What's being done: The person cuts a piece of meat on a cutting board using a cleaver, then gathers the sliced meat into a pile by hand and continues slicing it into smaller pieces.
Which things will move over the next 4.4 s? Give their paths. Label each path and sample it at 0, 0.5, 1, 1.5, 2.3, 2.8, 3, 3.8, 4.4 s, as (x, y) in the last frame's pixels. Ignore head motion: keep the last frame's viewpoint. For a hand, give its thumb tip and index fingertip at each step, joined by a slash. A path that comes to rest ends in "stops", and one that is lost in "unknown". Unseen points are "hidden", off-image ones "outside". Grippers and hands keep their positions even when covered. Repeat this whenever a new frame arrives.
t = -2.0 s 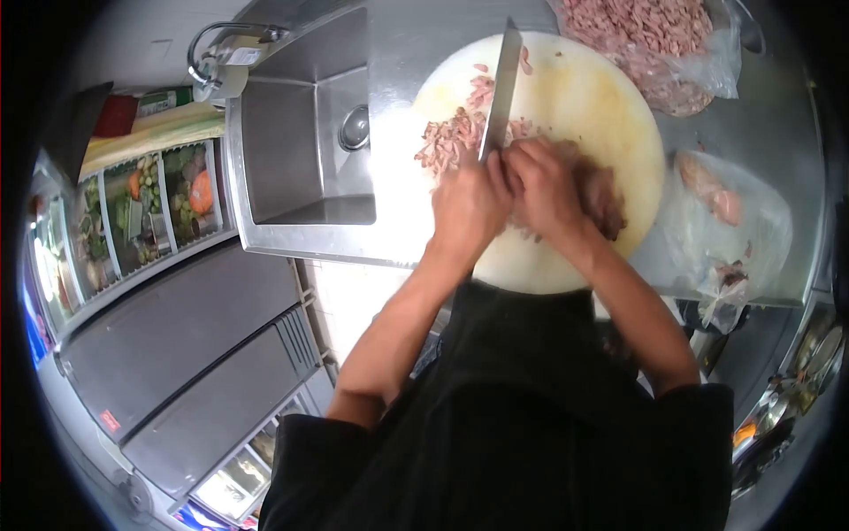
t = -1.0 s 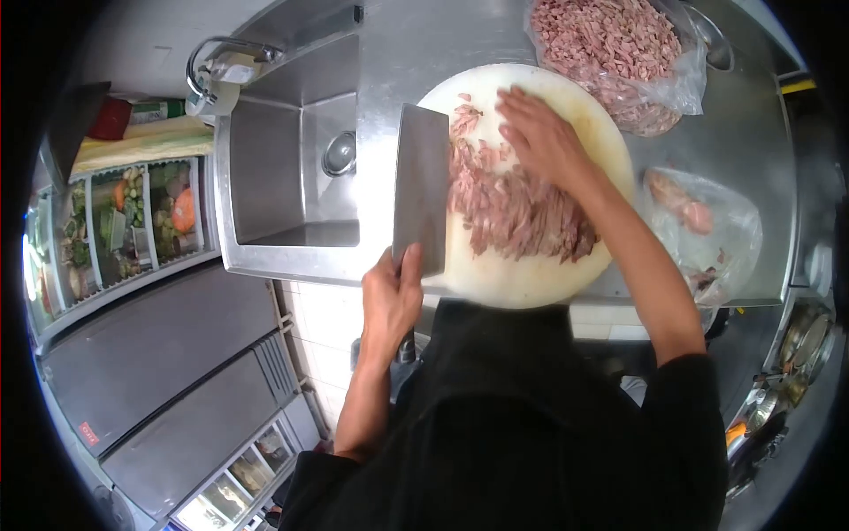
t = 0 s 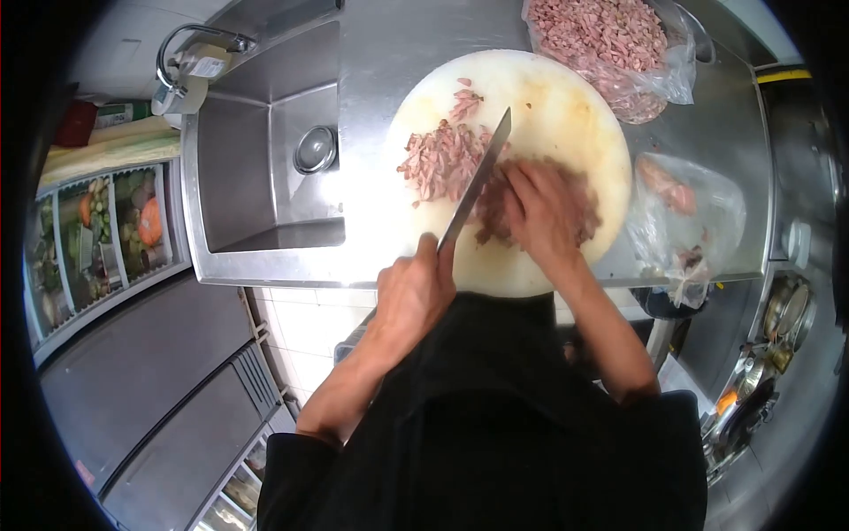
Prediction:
steel cleaver: (472, 190) (506, 107) (507, 123) (501, 161) (514, 135) (506, 162) (520, 121) (510, 176) (519, 152)
left hand: (447, 247)/(431, 262) (488, 152)/(467, 171) (497, 169)/(478, 184) (492, 212)/(475, 228) (501, 179)/(479, 197) (497, 215)/(480, 233) (511, 163)/(491, 181) (495, 226)/(477, 249) (507, 200)/(484, 221)
right hand: (509, 198)/(510, 169) (504, 195)/(504, 169) (502, 199)/(501, 181) (517, 192)/(513, 176) (526, 208)/(524, 178) (516, 215)/(522, 174) (519, 211)/(526, 171) (533, 193)/(533, 178) (537, 192)/(534, 176)

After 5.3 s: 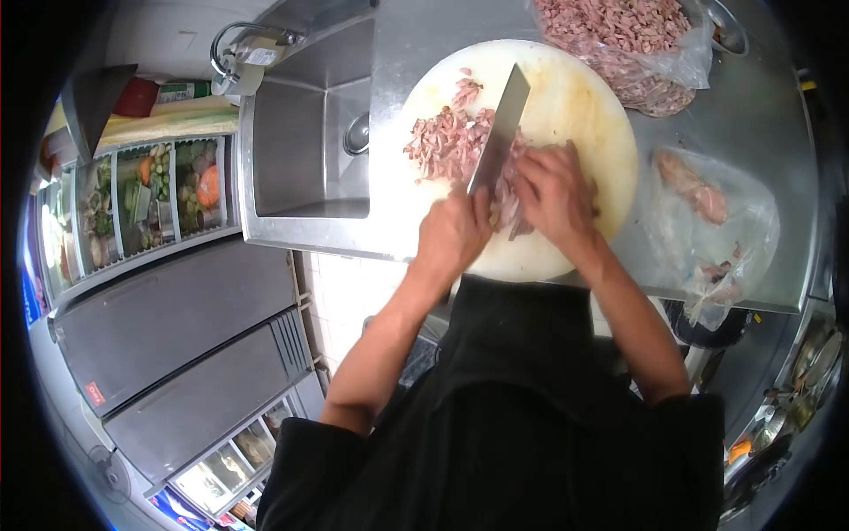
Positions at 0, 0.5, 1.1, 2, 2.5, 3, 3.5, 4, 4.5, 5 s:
steel cleaver: (496, 143) (491, 118) (491, 165) (501, 132) (507, 103) (510, 95) (505, 185) (505, 177) (516, 105) (454, 165)
left hand: (482, 192)/(468, 199) (482, 154)/(466, 183) (475, 217)/(462, 231) (491, 177)/(475, 199) (501, 147)/(487, 170) (504, 138)/(495, 159) (493, 241)/(479, 254) (487, 227)/(468, 248) (508, 140)/(497, 159) (445, 204)/(444, 221)
right hand: (519, 179)/(516, 165) (512, 180)/(512, 163) (509, 181)/(510, 165) (527, 180)/(522, 169) (528, 177)/(525, 166) (525, 178)/(519, 171) (537, 177)/(534, 166) (532, 176)/(534, 169) (541, 173)/(534, 156) (514, 201)/(541, 162)

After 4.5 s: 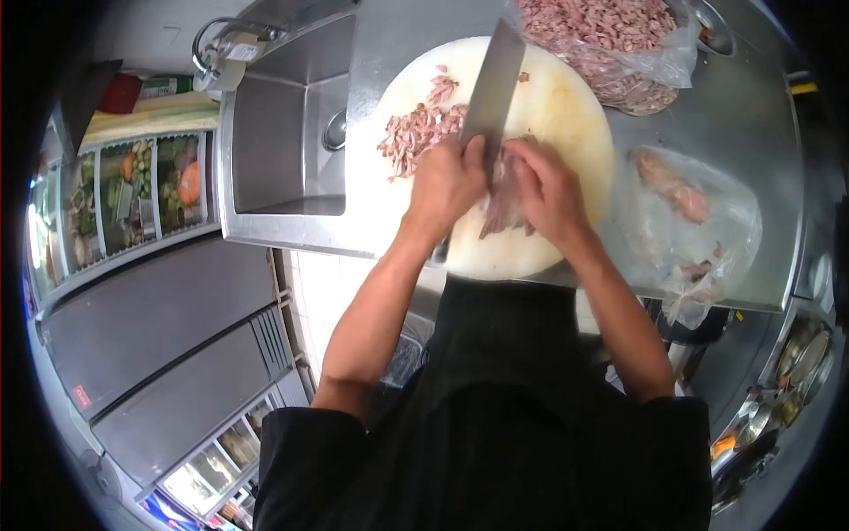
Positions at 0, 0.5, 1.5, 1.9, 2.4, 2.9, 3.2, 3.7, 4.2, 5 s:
steel cleaver: (490, 102) (426, 163) (441, 187) (482, 177) (511, 99) (500, 117) (487, 170) (494, 150) (503, 108) (494, 195)
raw meat slices: (517, 189) (521, 190) (502, 179) (521, 184) (529, 184) (530, 182) (520, 186) (524, 188) (526, 185) (529, 193)
left hand: (481, 138)/(470, 157) (416, 203)/(416, 219) (423, 237)/(415, 252) (462, 232)/(446, 245) (499, 149)/(481, 161) (491, 168)/(475, 176) (468, 230)/(450, 243) (483, 198)/(468, 219) (497, 152)/(483, 175) (480, 247)/(464, 263)
right hand: (514, 171)/(508, 153) (487, 199)/(515, 159) (493, 194)/(511, 154) (511, 184)/(512, 172) (511, 185)/(509, 173) (508, 183)/(507, 176) (507, 183)/(505, 174) (521, 184)/(516, 172) (515, 186)/(512, 165) (516, 181)/(518, 176)

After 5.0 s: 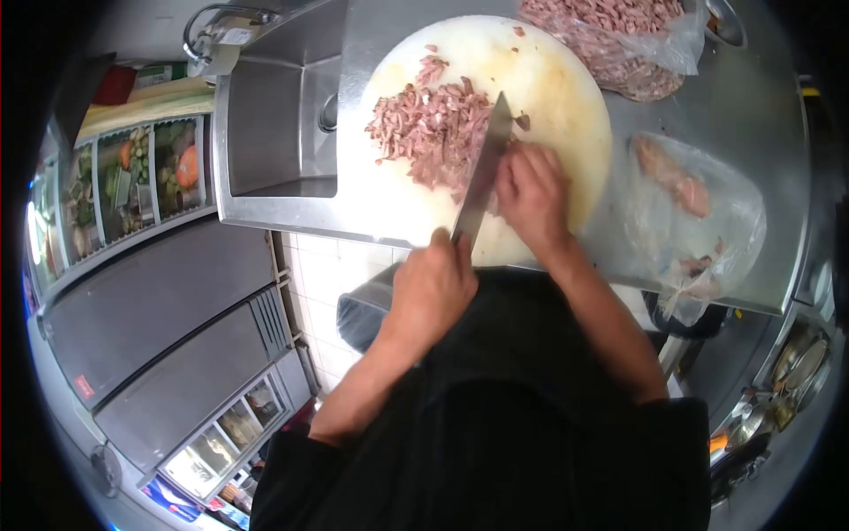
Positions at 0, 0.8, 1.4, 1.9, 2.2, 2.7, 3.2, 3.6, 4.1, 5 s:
steel cleaver: (482, 179) (502, 123) (503, 117) (500, 152) (511, 74) (499, 148) (505, 89) (499, 167) (500, 186) (510, 86)
left hand: (465, 233)/(449, 249) (497, 176)/(480, 187) (501, 172)/(486, 178) (494, 216)/(479, 212) (509, 122)/(498, 138) (487, 206)/(471, 227) (501, 137)/(491, 156) (493, 231)/(480, 244) (491, 244)/(474, 264) (509, 134)/(496, 157)
right hand: (506, 164)/(508, 159) (515, 170)/(514, 159) (517, 174)/(517, 161) (514, 177)/(517, 162) (519, 178)/(517, 152) (529, 188)/(527, 170) stops

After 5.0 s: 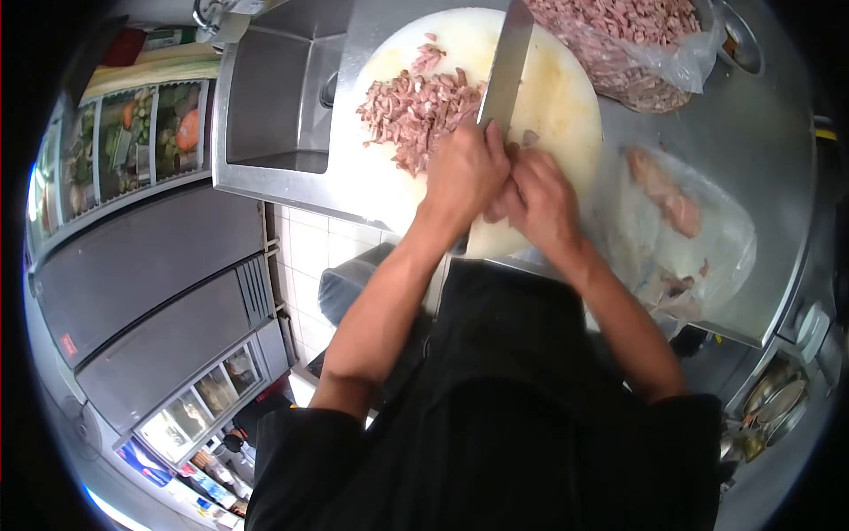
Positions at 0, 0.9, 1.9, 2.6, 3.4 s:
steel cleaver: (501, 82) (489, 171) (506, 78) (490, 186) (510, 142)
left hand: (493, 130)/(479, 151) (474, 232)/(459, 254) (504, 123)/(489, 138) (478, 247)/(463, 259) (505, 199)/(491, 208)
right hand: (510, 181)/(508, 162) (517, 187)/(514, 173) (515, 188)/(512, 178) (536, 197)/(521, 188) (537, 195)/(525, 186)

